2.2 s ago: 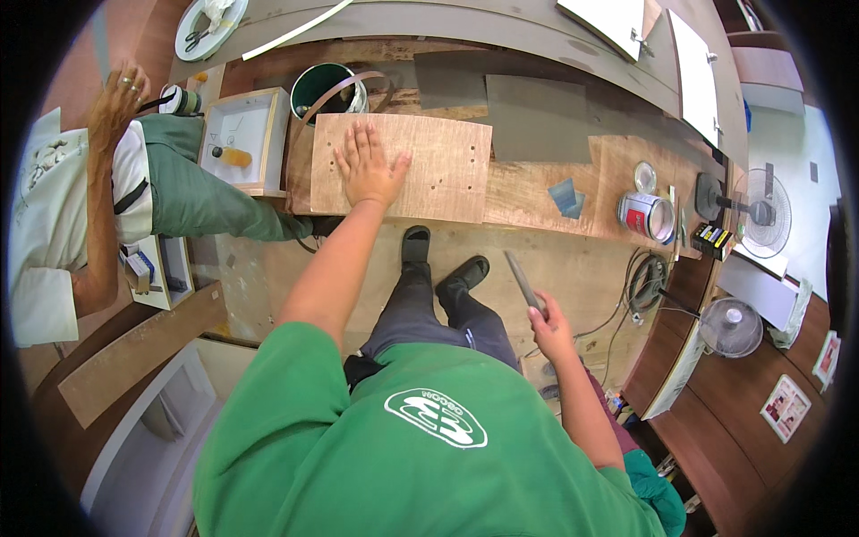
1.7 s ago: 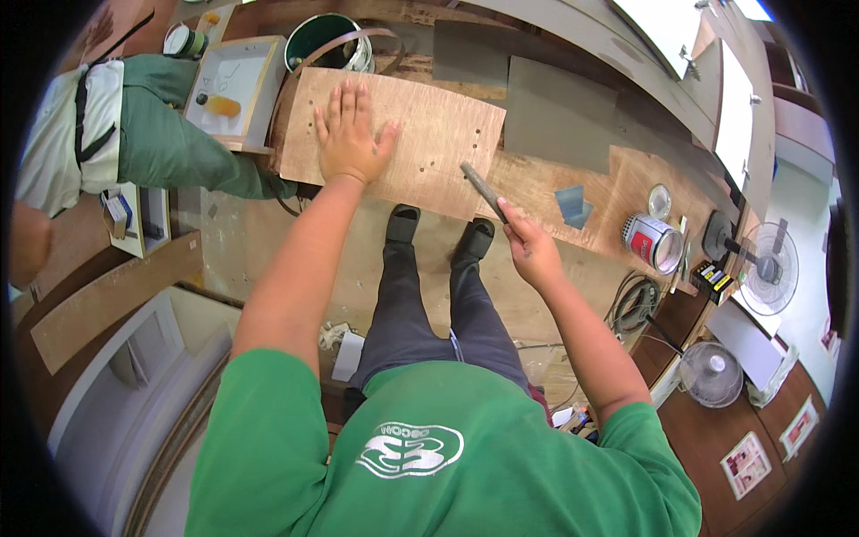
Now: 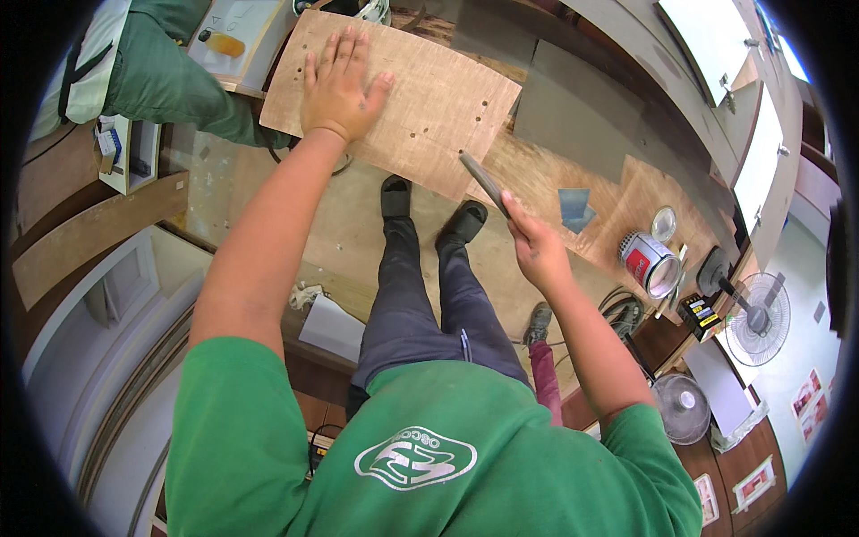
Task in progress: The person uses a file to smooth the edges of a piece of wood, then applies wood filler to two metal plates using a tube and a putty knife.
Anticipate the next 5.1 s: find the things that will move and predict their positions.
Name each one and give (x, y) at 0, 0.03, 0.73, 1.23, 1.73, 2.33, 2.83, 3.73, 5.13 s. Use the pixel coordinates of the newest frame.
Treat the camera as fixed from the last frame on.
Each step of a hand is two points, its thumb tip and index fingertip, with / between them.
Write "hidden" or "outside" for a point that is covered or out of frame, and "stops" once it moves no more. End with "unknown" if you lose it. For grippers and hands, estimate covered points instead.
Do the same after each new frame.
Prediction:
metal file with black handle: (489, 187) (485, 182) (513, 222) (462, 174) (466, 128) (512, 187) (513, 172) (474, 128) (386, 143)
right hand: (511, 226)/(503, 192) (508, 221)/(500, 186) (516, 273)/(515, 288) (501, 220)/(509, 232) (501, 179)/(507, 205) (526, 228)/(525, 246) (529, 219)/(522, 241) (506, 200)/(498, 166) (432, 209)/(413, 174)

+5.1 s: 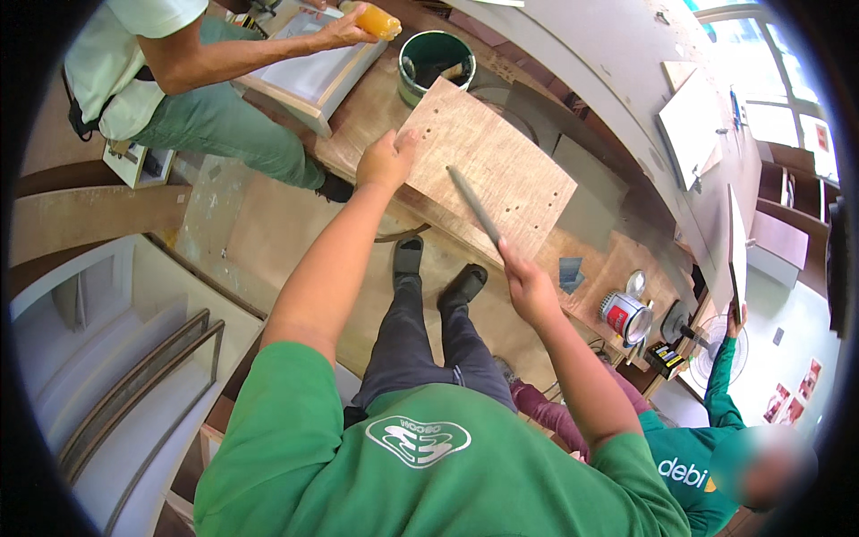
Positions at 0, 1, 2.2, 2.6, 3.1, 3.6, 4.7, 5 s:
metal file with black handle: (479, 212) (534, 383) (571, 378) (601, 365) (620, 310) (620, 271) (609, 269) (609, 269)
left hand: (412, 131)/(394, 140) (535, 232)/(543, 197) (530, 250)/(544, 213) (436, 341)/(439, 306) (479, 336)/(468, 347) (415, 448)/(406, 434) (554, 427)/(562, 408) (623, 478)/(612, 463)
right hand: (508, 269)/(501, 240) (532, 413)/(534, 398) (554, 405)/(558, 389) (575, 367)/(577, 363) (591, 309)/(593, 310) (597, 278)/(598, 276) (581, 391)/(584, 380) (503, 460)/(506, 460)

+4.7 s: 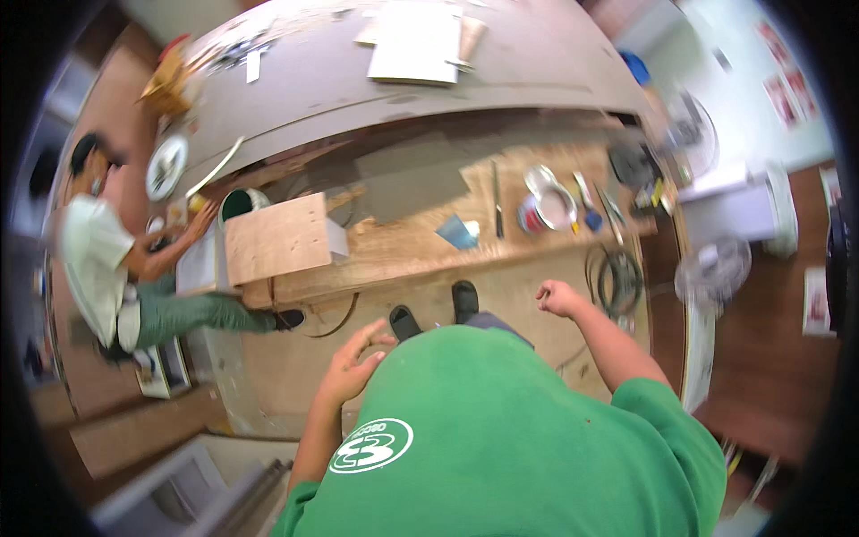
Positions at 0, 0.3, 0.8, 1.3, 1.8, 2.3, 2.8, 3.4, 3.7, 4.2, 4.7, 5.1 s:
white hardener tube: (582, 188) (582, 188) (582, 188) (582, 188) (582, 188) (582, 188) (588, 194) (616, 214) (638, 231) (679, 213) (703, 201) (721, 206)
black tube cap: (595, 215) (595, 215) (595, 215) (595, 215) (595, 215) (595, 215) (597, 223) (600, 235) (619, 227) (671, 203) (684, 192) (701, 205)
left hand: (383, 355)/(387, 335) (285, 336)/(328, 339) outside (465, 221)/(468, 220) (483, 285)/(476, 291) (478, 374)/(480, 385) (535, 356)/(529, 365) (567, 315)/(566, 330) (608, 258)/(598, 257) (666, 229)/(662, 207) (704, 212)/(702, 176) (717, 213)/(708, 197)
right hand: (539, 314)/(537, 302) (538, 430)/(544, 430) (529, 396)/(533, 387) (561, 377)/(564, 382) (607, 300)/(608, 307) (599, 240)/(597, 240) (585, 218)/(583, 217) (602, 225)/(597, 228) (631, 245)/(624, 253) (683, 210)/(667, 202) (699, 214)/(682, 197) (708, 222)/(697, 205)

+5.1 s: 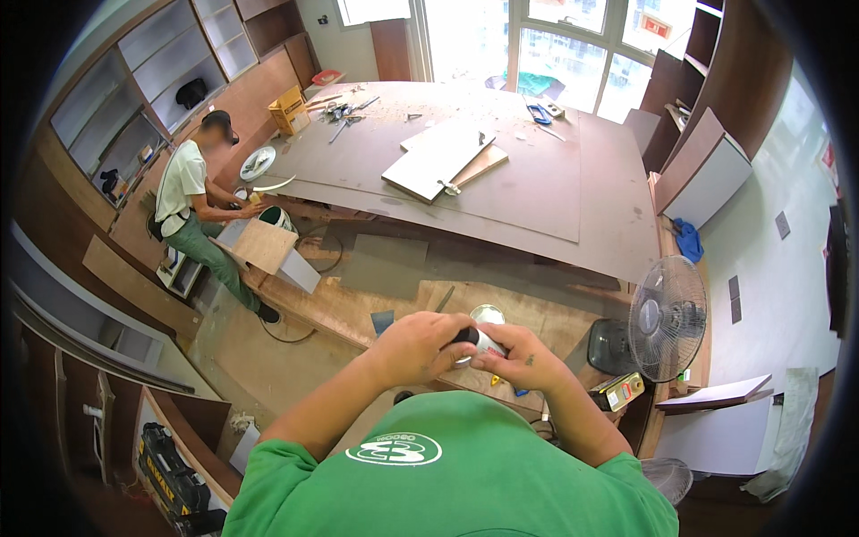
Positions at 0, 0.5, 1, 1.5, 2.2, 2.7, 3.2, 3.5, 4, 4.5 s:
white hardener tube: (487, 344) (481, 338) (436, 330) (390, 352) (377, 354) (368, 365) (371, 368) (378, 374) (362, 346) (438, 333)
black tube cap: (467, 337) (461, 330) (408, 334) (361, 359) (343, 371) (344, 382) (335, 381) (333, 376) (328, 369) (395, 341)
left hand: (472, 350)/(472, 326) (464, 344)/(471, 316) (424, 336)/(413, 316) (377, 357)/(359, 358) (363, 372)/(355, 357) (359, 388)/(351, 364) (356, 375)/(342, 379) (350, 371)/(343, 384) (323, 372)/(339, 356) (399, 364)/(390, 324)
right hand: (473, 364)/(468, 337) (475, 349)/(474, 323) (436, 339)/(429, 319) (384, 366)/(374, 355) (382, 358)/(366, 349) (372, 376)/(355, 366) (371, 374)/(354, 359) (375, 387)/(356, 370) (373, 362)/(356, 333) (437, 355)/(420, 314)

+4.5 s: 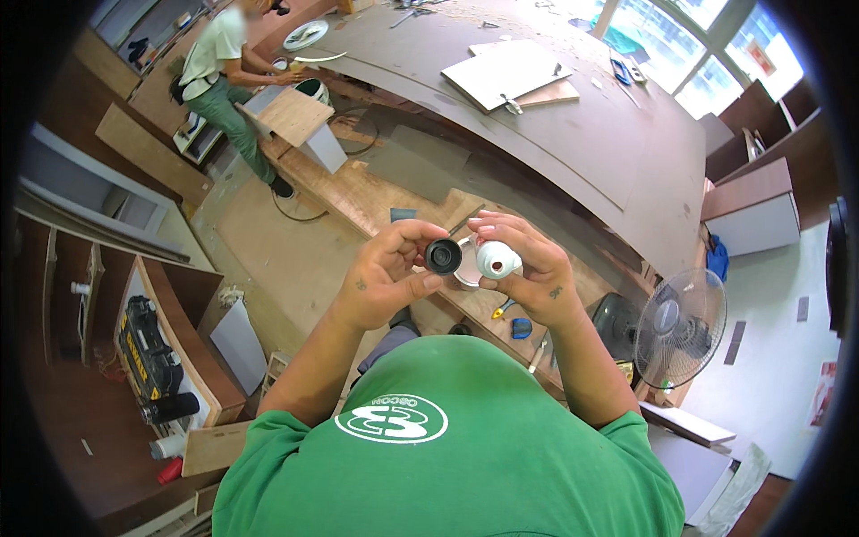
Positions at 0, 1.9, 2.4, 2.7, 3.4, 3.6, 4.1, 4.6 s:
white hardener tube: (498, 262) (599, 250) (579, 263) (592, 268) (658, 295) (668, 306) (674, 315) (653, 319)
black tube cap: (443, 256) (423, 206) (362, 200) (346, 203) (366, 207) (376, 204) (389, 211) (394, 218)
left hand: (436, 283)/(437, 232) (429, 229)/(426, 187) (366, 218)/(359, 184) (350, 217)/(343, 185) (368, 222)/(365, 191) (378, 219)/(375, 189) (393, 224)/(390, 195) (397, 231)/(395, 201)
right hand: (481, 284)/(480, 231) (599, 243)/(592, 232) (565, 274)/(563, 264) (573, 280)/(574, 263) (637, 303)/(642, 290) (641, 310)/(649, 299) (667, 315)/(661, 296) (638, 319)/(644, 303)

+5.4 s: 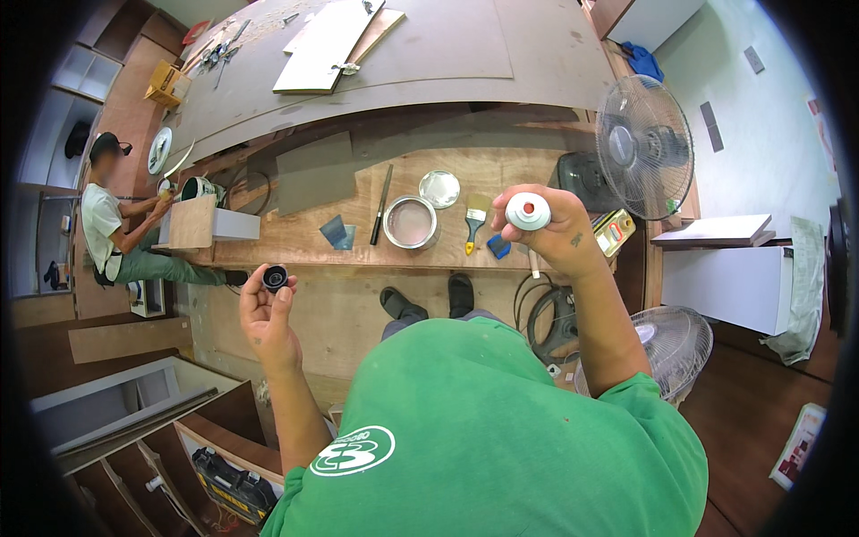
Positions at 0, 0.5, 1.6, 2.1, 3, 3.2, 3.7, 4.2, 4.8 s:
white hardener tube: (528, 212) (521, 227) (488, 216) (475, 204) (463, 207) (462, 207) (459, 207) (447, 207) (447, 207)
black tube cap: (274, 278) (277, 279) (374, 294) (456, 264) (456, 245) (456, 245) hidden hidden hidden
left hand: (283, 289)/(265, 266) (287, 290)/(269, 267) (381, 305)/(367, 289) (461, 273)/(455, 264) (452, 279)/(444, 270) (438, 295)/(431, 289) (422, 293)/(416, 291) (342, 238)/(330, 249) (340, 239)/(340, 243)
right hand: (501, 238)/(499, 207) (490, 250)/(491, 216) (495, 221)/(497, 209) (497, 207)/(503, 202) (486, 207)/(490, 215) (489, 207)/(493, 219) (494, 206)/(496, 221) (446, 306)/(448, 312) (387, 277)/(392, 281)

